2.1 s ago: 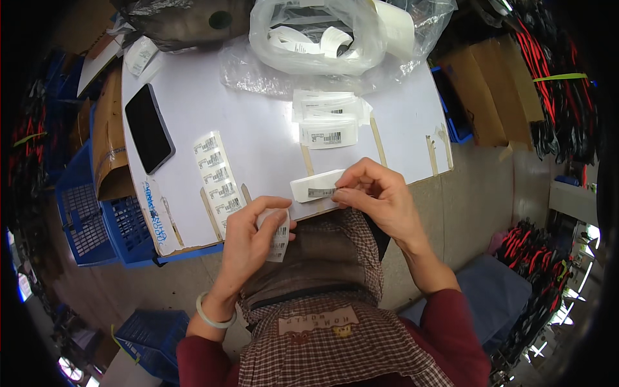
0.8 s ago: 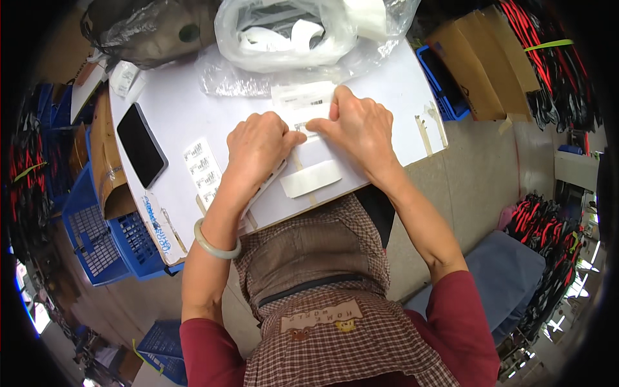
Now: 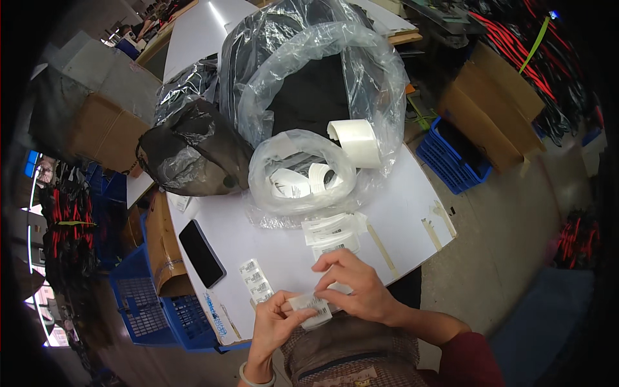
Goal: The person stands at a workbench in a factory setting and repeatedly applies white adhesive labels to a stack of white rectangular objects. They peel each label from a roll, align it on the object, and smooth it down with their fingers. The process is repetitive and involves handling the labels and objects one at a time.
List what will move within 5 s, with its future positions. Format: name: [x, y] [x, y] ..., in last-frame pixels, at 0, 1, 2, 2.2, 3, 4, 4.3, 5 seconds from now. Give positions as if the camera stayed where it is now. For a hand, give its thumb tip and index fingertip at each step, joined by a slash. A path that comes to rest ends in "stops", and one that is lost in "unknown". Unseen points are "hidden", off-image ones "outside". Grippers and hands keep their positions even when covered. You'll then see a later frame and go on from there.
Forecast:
first barcode label backing strip: [310, 311] [314, 328] [312, 322] [311, 297] hidden hidden [311, 290] [335, 338]
white rectangular tag 2: hidden [336, 290] [337, 285] [332, 249] hidden [323, 255] [330, 249] [337, 246]
barcode sticker 2: [307, 301] [335, 294] [335, 286] hidden hidden hidden [334, 249] [336, 246]
left hand: [308, 309]/[304, 298] [323, 296]/[319, 305] [322, 285]/[317, 299] [325, 258]/[313, 272] [328, 262]/[317, 275] [329, 260]/[317, 272] [326, 256]/[318, 271] [335, 330]/[334, 320]
right hand: [324, 285]/[323, 275] [345, 287]/[351, 286] [346, 275]/[352, 273] [339, 246]/[349, 241] [303, 236]/[304, 221] [304, 215]/[301, 208] [312, 206]/[308, 192] [345, 326]/[344, 315]

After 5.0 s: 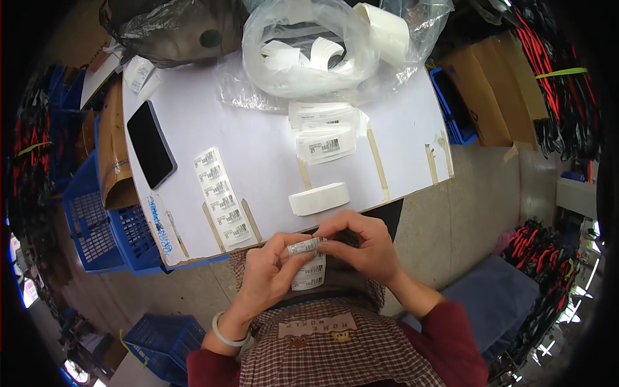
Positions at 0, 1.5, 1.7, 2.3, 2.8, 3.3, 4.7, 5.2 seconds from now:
first barcode label backing strip: [308, 265] [286, 242] [265, 226] [280, 211] [263, 257] [255, 203] [256, 195] [263, 188]
white rectangular tag 3: [318, 199] [316, 198] [324, 160] [325, 149] stops
barcode sticker 3: [304, 247] [318, 201] [325, 160] [325, 149] stops
barcode sticker 4: hidden hidden hidden [288, 189] [356, 164] [293, 162] [317, 199] [316, 201]
left hand: [309, 255]/[307, 240] [305, 199]/[290, 213] [296, 174]/[279, 194] [293, 201]/[297, 169] [271, 238]/[268, 234] [309, 221]/[290, 213] [299, 202]/[290, 214] [305, 194]/[291, 213]
right hand: [321, 250]/[323, 236] [330, 195]/[336, 194] [339, 157]/[346, 156] [299, 207]/[305, 191] [361, 185]/[365, 174] [339, 201]/[311, 172] [330, 194]/[336, 195] [329, 190]/[337, 189]

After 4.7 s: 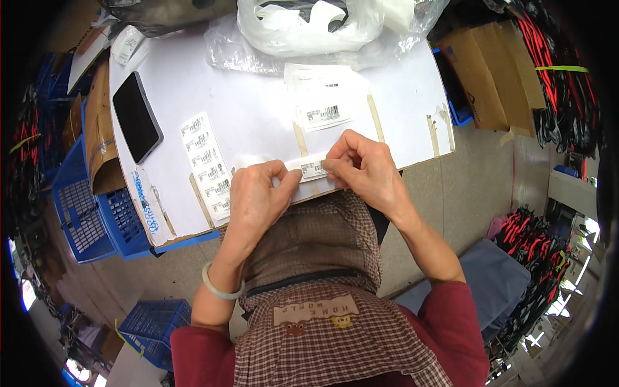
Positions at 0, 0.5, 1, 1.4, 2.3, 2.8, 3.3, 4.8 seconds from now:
first barcode label backing strip: [248, 164] [255, 156] [274, 159] [278, 203] [279, 208] [278, 206] [274, 158] [282, 223]
white rectangular tag 4: [310, 168] [311, 168] [321, 114] [323, 114] [323, 114] [323, 114] hidden hidden
white rectangular tag 5: hidden hidden [318, 166] [314, 166] [307, 168] [308, 167] [312, 120] [324, 120]
barcode sticker 4: [313, 169] [313, 170] [321, 114] [321, 114] [321, 114] [321, 114] hidden hidden
barcode sticker 5: hidden hidden hidden [279, 182] [310, 172] [312, 169] [311, 118] [323, 120]
left hand: [294, 172]/[284, 185] [300, 162]/[286, 183] [302, 119]/[286, 137] [285, 187]/[288, 175] [293, 171]/[280, 185] [298, 168]/[284, 186] [298, 125]/[277, 140] [284, 221]/[288, 205]
right hand: [328, 162]/[335, 164] [327, 158]/[335, 157] [322, 129]/[340, 123] [299, 186]/[304, 174] [326, 169]/[332, 170] [323, 163]/[329, 165] [318, 117]/[335, 116] [305, 224]/[306, 209]

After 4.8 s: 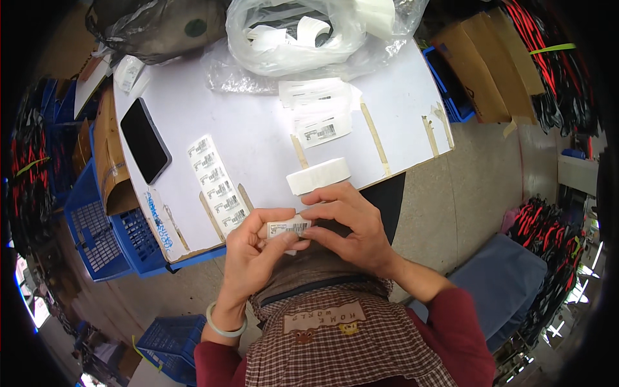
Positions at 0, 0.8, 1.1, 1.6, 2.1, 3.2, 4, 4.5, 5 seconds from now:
first barcode label backing strip: [288, 233] [232, 215] [235, 213] [236, 214] [236, 218] [239, 211] [365, 58] [367, 12] hidden
white rectangular tag 6: [318, 176] [313, 177] [316, 175] [316, 179] [320, 177] [316, 177] [323, 151] [328, 133] [328, 133]
barcode sticker 6: [289, 229] [317, 145] [315, 151] [294, 143] [312, 156] [318, 179] [320, 152] [320, 134] [320, 134]
left hand: [290, 231]/[293, 216] [303, 189]/[293, 204] [308, 185]/[297, 204] [307, 187]/[298, 206] [305, 185]/[296, 202] [308, 178]/[296, 202] [347, 181]/[352, 143] [194, 211]/[192, 201] [222, 208]/[208, 195]
right hand: [310, 232]/[310, 218] [335, 173]/[335, 152] [334, 176]/[331, 151] [335, 183]/[310, 149] [336, 178]/[326, 152] [329, 172]/[337, 172] [387, 49]/[376, 41] [375, 19]/[385, 12] [240, 193]/[222, 171]

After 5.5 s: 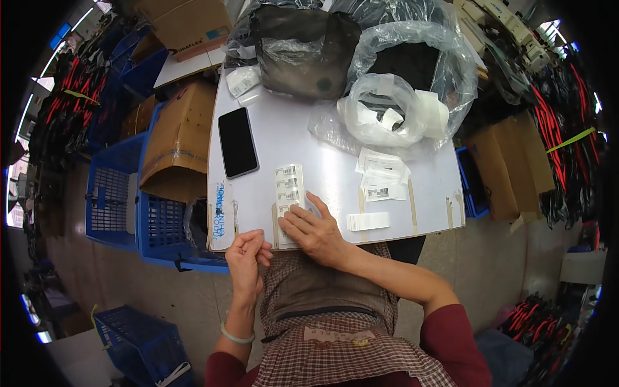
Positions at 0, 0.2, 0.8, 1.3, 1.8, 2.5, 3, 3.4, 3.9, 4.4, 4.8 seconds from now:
second barcode label backing strip: [290, 201] [289, 203] [300, 253] [328, 264] [342, 268] [338, 248] [324, 260] [330, 257] [327, 221] [343, 243] [317, 254]
white rectangular tag 7: [368, 222] [368, 222] [368, 222] [368, 222] [368, 222] [363, 222] [361, 223] [364, 224] [370, 195] [382, 194] [382, 194]
barcode sticker 7: hidden hidden [299, 231] [338, 251] [352, 259] [369, 225] [364, 225] [367, 225] [368, 194] [377, 194] [377, 194]
barcode sticker 8: hidden hidden hidden hidden hidden hidden hidden hidden hidden [352, 220] [373, 220]
left hand: [259, 235]/[261, 232] [261, 239]/[262, 236] [309, 240]/[316, 239] [337, 258]/[336, 257] [346, 265]/[345, 252] [351, 228]/[341, 238] [351, 225]/[340, 235] [358, 222]/[341, 236] [359, 197]/[341, 206] [350, 225]/[349, 220] [339, 234]/[336, 236]
right hand: [294, 233]/[285, 219] [293, 232]/[286, 217] [321, 266]/[323, 251] [342, 244]/[342, 249] [358, 252]/[360, 246] [379, 223]/[382, 224] [375, 223]/[378, 225] [375, 221]/[378, 224] [378, 191]/[394, 192] [363, 226]/[366, 218] [382, 221]/[384, 221]

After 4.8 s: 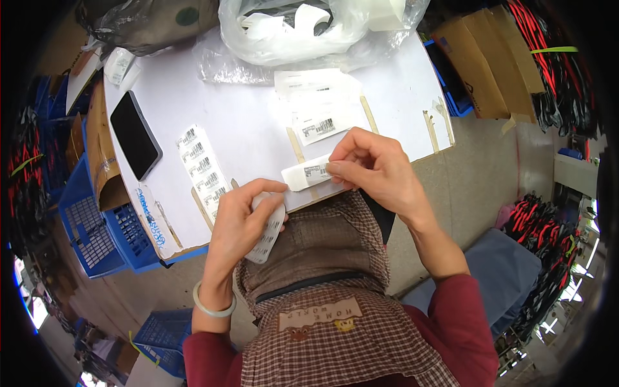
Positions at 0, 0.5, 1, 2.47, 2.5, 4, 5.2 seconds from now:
second barcode label backing strip: [265, 228] [271, 232] [282, 223] [240, 211] [239, 215] [239, 192] [257, 171]
white rectangular tag 8: [309, 173] [307, 174] [309, 173] [320, 123] stops
barcode sticker 8: [318, 172] [313, 175] [314, 173] [320, 125] stops
left hand: [281, 198]/[280, 199] [293, 180]/[282, 196] [302, 174]/[284, 195] [249, 156]/[257, 181] [246, 163]/[255, 186] [292, 204]/[277, 190] [304, 193]/[286, 189]
right hand: [332, 170]/[336, 167] [324, 169]/[331, 168] [324, 165]/[328, 164] [321, 172]/[303, 141] [321, 173]/[302, 142] [341, 182]/[314, 148] [345, 176]/[314, 152]

